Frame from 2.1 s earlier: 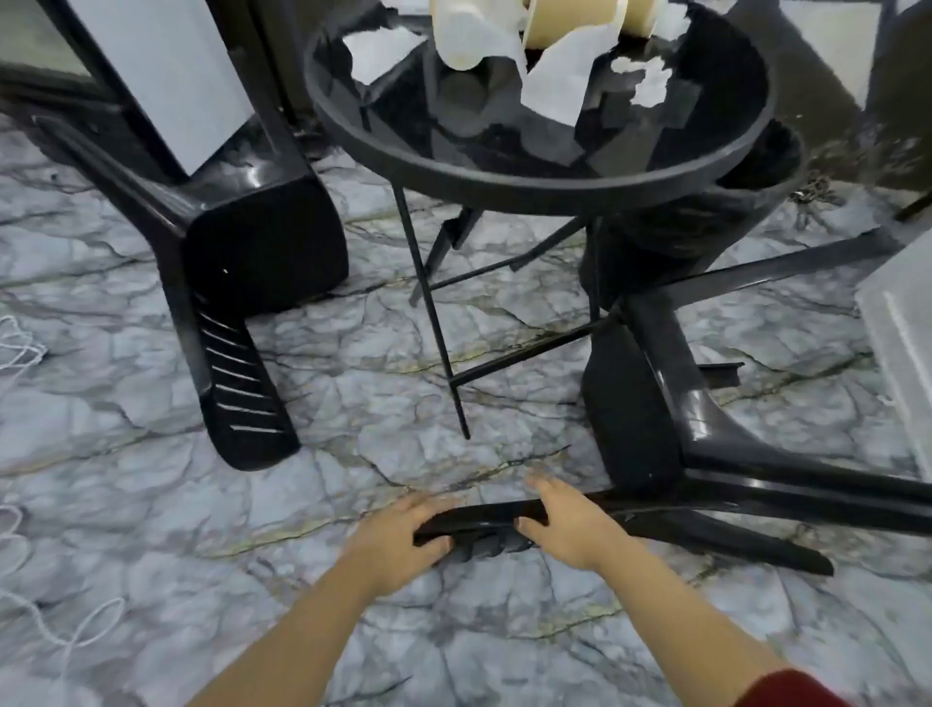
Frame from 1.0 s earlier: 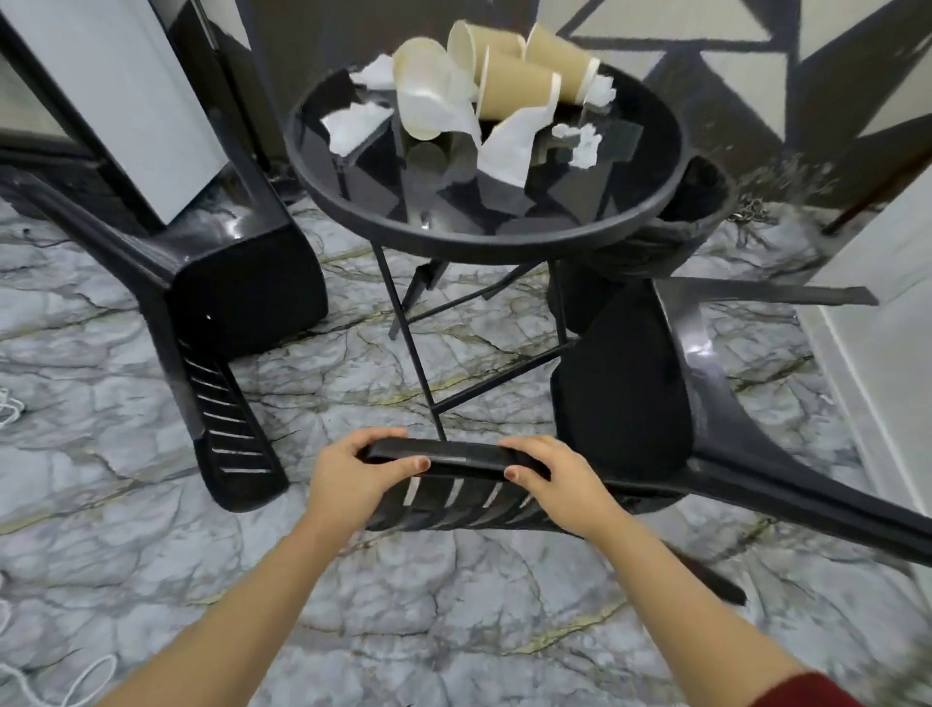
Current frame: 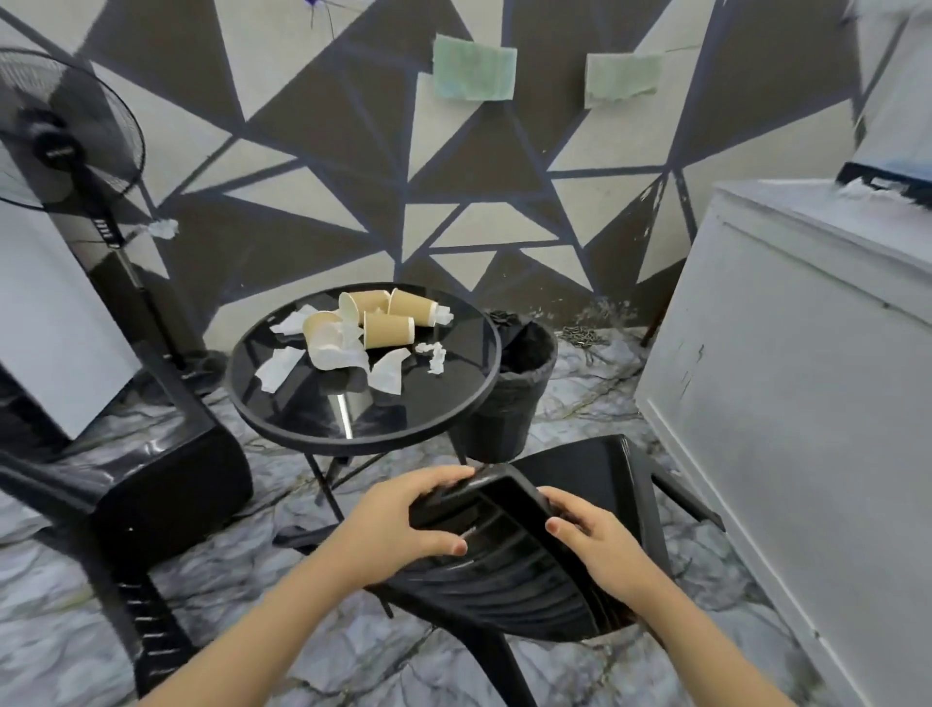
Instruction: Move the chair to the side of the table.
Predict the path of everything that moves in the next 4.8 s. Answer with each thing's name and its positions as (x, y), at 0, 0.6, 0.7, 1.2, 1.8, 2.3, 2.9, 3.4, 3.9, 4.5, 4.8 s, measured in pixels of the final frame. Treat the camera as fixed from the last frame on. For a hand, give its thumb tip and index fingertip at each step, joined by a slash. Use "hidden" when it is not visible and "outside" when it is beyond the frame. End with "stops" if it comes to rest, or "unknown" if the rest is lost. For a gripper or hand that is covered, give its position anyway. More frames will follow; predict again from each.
black plastic chair: (532, 547) (619, 581) (631, 581) (670, 579) (707, 553) (693, 518) (643, 438) (614, 406) (605, 419) (618, 417) (626, 402)
left hand: (466, 547)/(478, 473) (596, 596)/(587, 515) (625, 602)/(611, 516) (526, 531)/(528, 513) (565, 473)/(561, 459) (574, 403)/(567, 385) (532, 346)/(526, 346) (523, 367)/(505, 359) (559, 418)/(535, 414) (658, 419)/(605, 427) (666, 403)/(622, 415)
right hand: (544, 521)/(528, 493) (690, 529)/(686, 493) (724, 530)/(715, 498) (836, 557)/(798, 508) (914, 513)/(869, 483) (887, 440)/(876, 430) (782, 327)/(788, 331) (699, 319)/(694, 318) (650, 350)/(665, 334) (652, 339)/(664, 322) (644, 329)/(652, 310)

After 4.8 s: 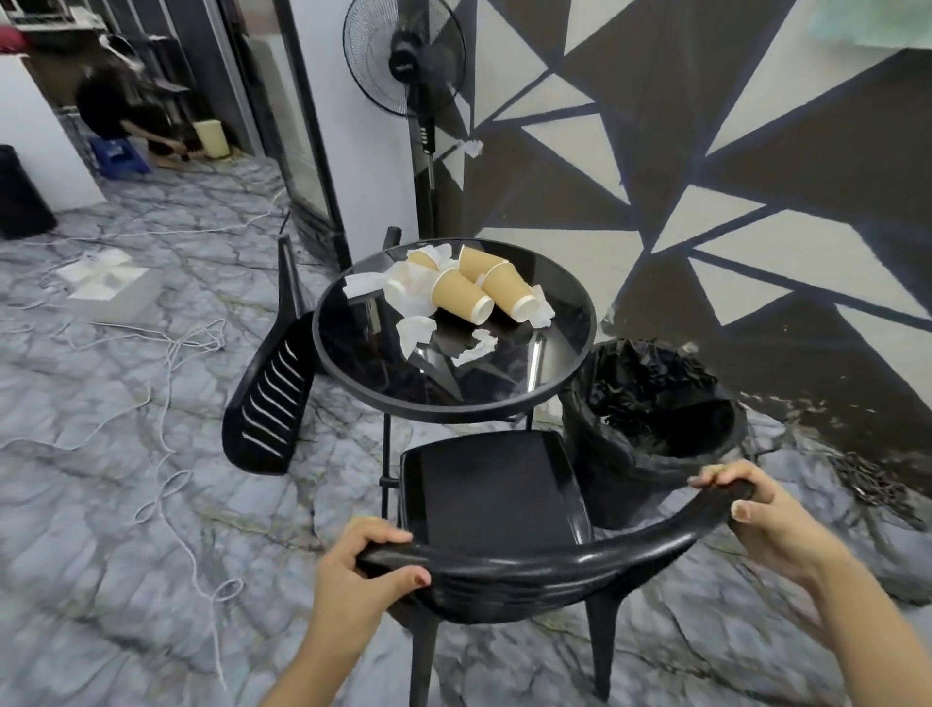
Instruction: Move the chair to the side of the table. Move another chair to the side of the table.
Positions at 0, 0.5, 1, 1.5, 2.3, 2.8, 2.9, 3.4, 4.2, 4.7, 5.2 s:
black plastic chair: (502, 554) (513, 546) (506, 541) (522, 541) (528, 538) (526, 540) (525, 540) (521, 544) (464, 520) stops
left hand: (434, 591)/(409, 547) (434, 586)/(411, 540) (416, 558)/(397, 522) (439, 583)/(414, 539) (471, 569)/(443, 528) (473, 587)/(443, 540) (476, 571)/(445, 539) (453, 573)/(437, 538) (222, 534)/(212, 490) outside/(4, 554) (26, 526)/(7, 501)
right hand: (718, 510)/(721, 487) (719, 526)/(731, 505) (703, 520)/(718, 504) (714, 498)/(720, 477) (733, 506)/(749, 486) (736, 498)/(743, 476) (727, 499)/(740, 474) (729, 492)/(735, 471) (307, 466)/(323, 406) (110, 584)/(136, 500) (87, 517)/(114, 455)

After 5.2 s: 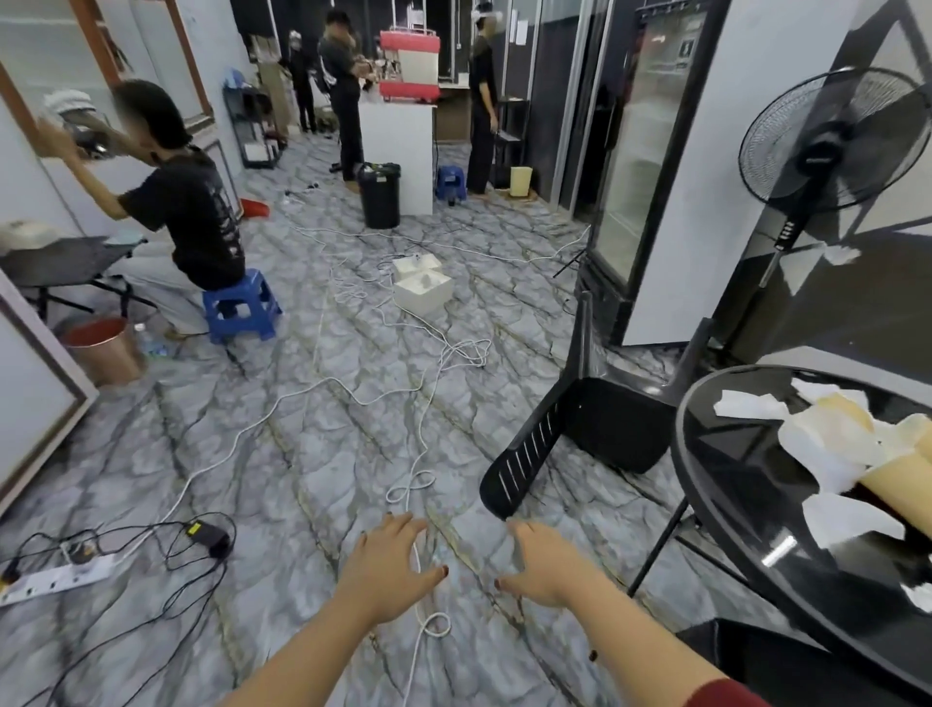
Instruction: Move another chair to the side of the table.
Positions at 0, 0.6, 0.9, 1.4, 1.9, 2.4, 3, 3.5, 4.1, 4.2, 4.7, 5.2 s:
black plastic chair: (590, 408) (590, 408) (590, 408) (590, 408) (590, 408) (590, 408) (590, 408) (590, 408) (590, 408) (590, 408) (586, 372) (581, 367)
left hand: (448, 560)/(426, 514) (448, 422)/(429, 401) (430, 364)/(417, 350) (431, 313)/(427, 303) (465, 269)/(463, 264) (481, 238)/(485, 245) (536, 247)/(551, 249) (573, 270)/(594, 279) (562, 320)/(578, 338) (557, 329)/(571, 351) (546, 390)/(555, 403) (530, 394)/(539, 406)
right hand: (489, 578)/(507, 511) (486, 433)/(496, 400) (459, 378)/(471, 359) (459, 324)/(473, 311) (485, 281)/(498, 274) (497, 261)/(518, 261) (545, 264)/(569, 268) (570, 285)/(595, 297) (544, 335)/(555, 357) (541, 351)/(552, 373) (538, 402)/(546, 422) (530, 402)/(541, 407)

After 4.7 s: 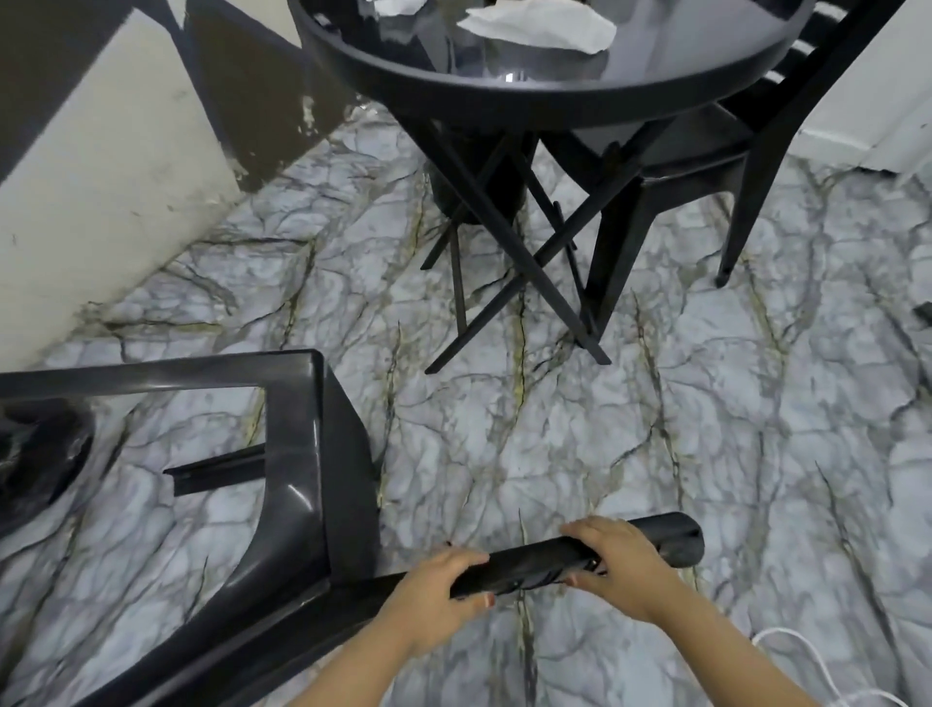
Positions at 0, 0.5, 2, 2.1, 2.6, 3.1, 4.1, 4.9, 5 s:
black plastic chair: (328, 561) (336, 564) outside outside outside outside outside outside outside
left hand: (494, 592)/(491, 551) (567, 602)/(568, 554) unknown
right hand: (555, 568)/(556, 523) (596, 574)/(577, 541) unknown

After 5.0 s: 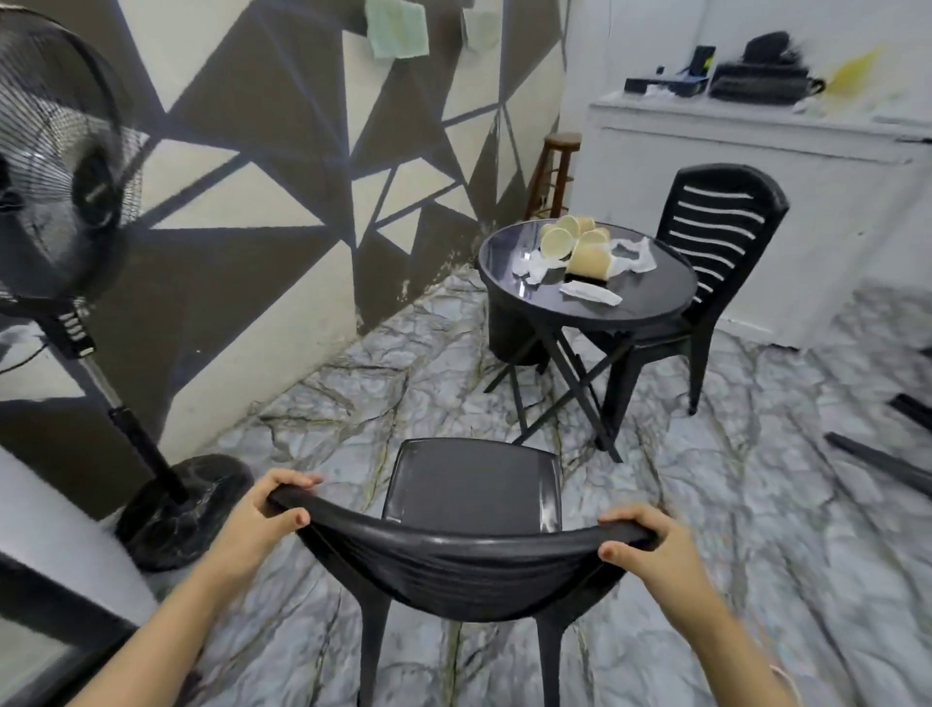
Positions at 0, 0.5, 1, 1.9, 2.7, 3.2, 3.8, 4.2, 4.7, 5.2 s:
black plastic chair: (469, 542) (474, 475) (470, 326) (408, 201) (379, 162) (393, 142) (393, 156) (391, 185) (370, 178) (373, 198)
left hand: (327, 511)/(311, 490) (325, 454)/(322, 441) (360, 332)/(357, 334) (385, 235)/(393, 239) (387, 201)/(398, 210) (404, 191)/(416, 200) (400, 193)/(411, 200) (397, 222)/(408, 219) (378, 214)/(395, 220) (369, 236)/(389, 242)
right hand: (590, 556)/(600, 533) (592, 485)/(594, 461) (593, 353)/(590, 355) (499, 294)/(529, 321) (464, 245)/(498, 268) (485, 227)/(513, 254) (481, 258)/(490, 253) (494, 301)/(492, 284) (414, 269)/(444, 289) (422, 300)/(450, 312)

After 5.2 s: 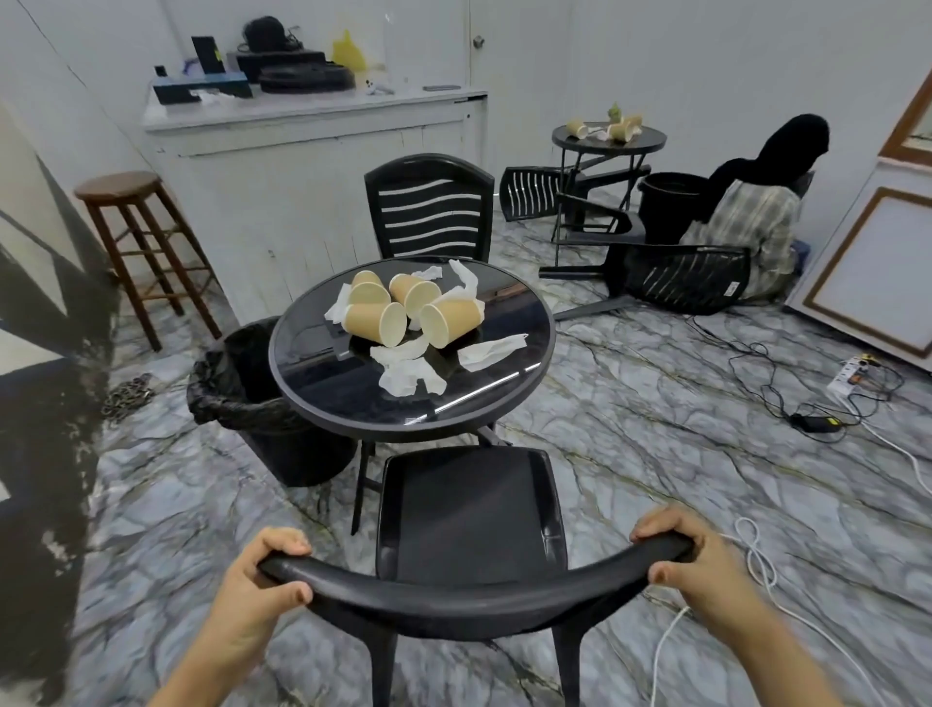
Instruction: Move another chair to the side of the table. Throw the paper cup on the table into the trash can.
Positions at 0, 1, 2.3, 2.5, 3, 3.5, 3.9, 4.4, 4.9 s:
black plastic chair: (473, 568) (485, 552) (461, 540) (461, 540) (461, 540) (461, 540) hidden hidden hidden
left hand: (306, 614)/(301, 564) (294, 605)/(291, 559) (219, 526)/(207, 507) (152, 542)/(110, 502) (65, 654)/outside (77, 596)/outside (8, 556)/outside outside (81, 408)/(74, 388)
right hand: (644, 591)/(642, 549) (637, 585)/(630, 552) (481, 457)/(467, 407) (303, 460)/(288, 393) (149, 583)/(127, 496) (123, 571)/(100, 495) (50, 539)/(61, 474) (36, 516)/(66, 463) (117, 399)/(143, 374)

